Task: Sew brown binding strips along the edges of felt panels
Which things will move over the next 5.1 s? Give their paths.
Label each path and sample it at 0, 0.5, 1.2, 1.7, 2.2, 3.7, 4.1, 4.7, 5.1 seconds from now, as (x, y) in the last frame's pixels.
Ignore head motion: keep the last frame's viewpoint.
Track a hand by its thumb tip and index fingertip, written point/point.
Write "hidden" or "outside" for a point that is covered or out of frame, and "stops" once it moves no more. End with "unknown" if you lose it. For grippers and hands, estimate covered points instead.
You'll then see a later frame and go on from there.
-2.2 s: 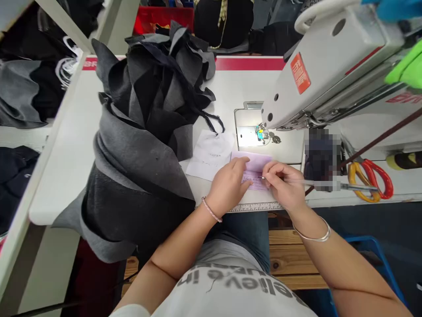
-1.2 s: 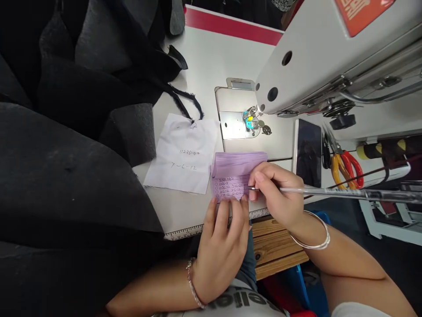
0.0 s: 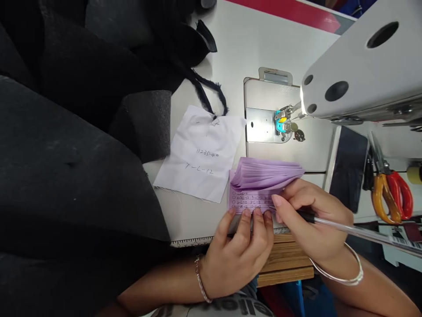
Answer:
clear ballpoint pen: (346, 228) (355, 230) (346, 225) (343, 226) (348, 230) (347, 229) (347, 227) (353, 229) (357, 231)
left hand: (262, 239)/(269, 221) (261, 239)/(268, 220) (261, 240)/(268, 222) (263, 239)/(268, 220) (260, 236)/(268, 220) (259, 234)/(270, 219) (259, 234)/(272, 219) (259, 234)/(269, 214) (255, 209)/(268, 188)

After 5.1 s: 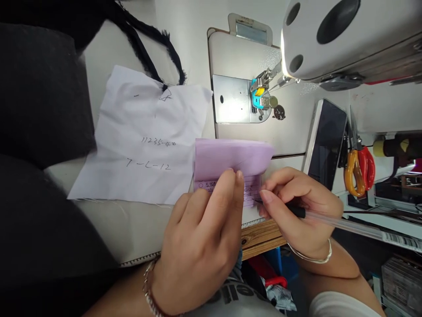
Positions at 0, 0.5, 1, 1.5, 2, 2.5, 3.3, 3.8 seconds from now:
clear ballpoint pen: (340, 224) (330, 220) (328, 220) (333, 222) (319, 289) outside hidden hidden
purple notepad: (232, 169) (228, 170) (228, 170) (228, 170) (237, 183) stops
left hand: (228, 206)/(242, 179) (234, 201)/(240, 178) (234, 201)/(240, 177) (237, 201)/(241, 177) (240, 306)/(258, 292) outside unknown
right hand: (260, 196)/(279, 209) (256, 197)/(276, 209) (255, 196)/(275, 209) (260, 197)/(280, 212) outside/(279, 298) outside unknown

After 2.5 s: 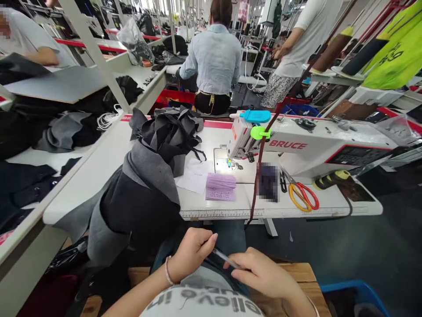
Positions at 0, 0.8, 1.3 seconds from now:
clear ballpoint pen: (224, 257) (260, 240) (248, 240)
left hand: (215, 231)/(201, 248) (215, 211)/(212, 228) (217, 218)/(210, 232)
right hand: (234, 273)/(227, 275) (252, 241)/(249, 236) (231, 236)/(230, 233)

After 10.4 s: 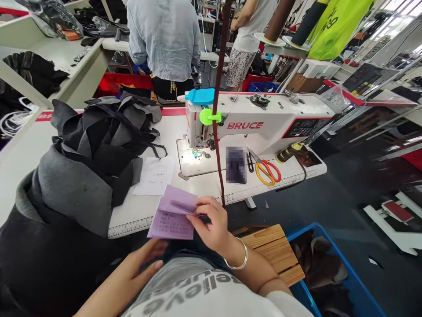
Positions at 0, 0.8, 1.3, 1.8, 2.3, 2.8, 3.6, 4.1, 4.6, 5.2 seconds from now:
purple notepad: (174, 215) (179, 203) (185, 192) (188, 195) (203, 169) (222, 166) (228, 160) (229, 152) stops
right hand: (190, 215)/(193, 216) (235, 177)/(247, 164) (224, 178)/(243, 166) (227, 178)/(243, 170) (230, 178)/(247, 172) (232, 179)/(250, 175) (230, 179)/(248, 175) (230, 179)/(247, 175) (230, 178)/(245, 175) (227, 177)/(249, 169)

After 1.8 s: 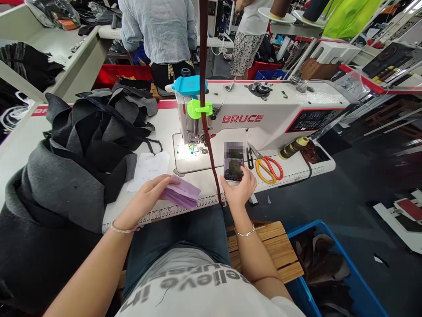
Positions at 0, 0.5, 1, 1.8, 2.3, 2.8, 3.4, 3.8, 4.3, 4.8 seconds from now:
purple notepad: (181, 193) (199, 166) (219, 162) (227, 156) (228, 148) stops
left hand: (172, 181)/(180, 183) (195, 171)/(195, 161) (216, 161)/(214, 158) (224, 167)/(225, 159) (227, 160)/(227, 145) (229, 152)/(229, 141) (214, 165)/(221, 156) (187, 188)/(193, 176) (137, 191)/(140, 181) (146, 191)/(152, 184)
right hand: (223, 175)/(241, 167) (227, 176)/(246, 170) (228, 177)/(248, 173) (227, 177)/(246, 173) (227, 176)/(245, 173) (226, 175)/(243, 173) (224, 174)/(247, 166) (223, 175)/(248, 166) (232, 194)/(242, 188) (214, 206)/(213, 204)

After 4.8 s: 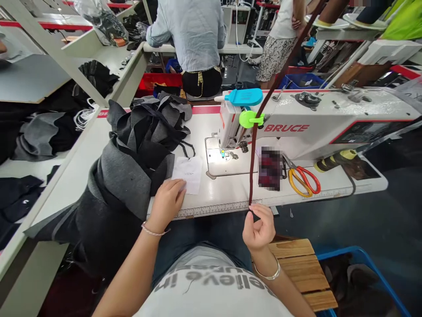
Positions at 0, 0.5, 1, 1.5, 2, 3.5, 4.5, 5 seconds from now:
white tag on a dark fabric tie: (186, 175) (202, 202) (195, 237) (215, 241) (268, 260) (294, 316) (281, 275) (279, 271)
left hand: (185, 190)/(189, 184) (197, 208)/(200, 206) (193, 195)/(195, 193) (224, 253)/(221, 259) (246, 262)/(241, 268) (260, 277)/(263, 280) (250, 246)/(253, 246) (260, 283)/(260, 286)
right hand: (250, 214)/(252, 211) (203, 219)/(203, 202) (211, 233)/(203, 233) (220, 235)/(214, 234) (293, 256)/(288, 263) (342, 269)/(339, 269) (331, 265)/(334, 268) (279, 272)/(286, 264)

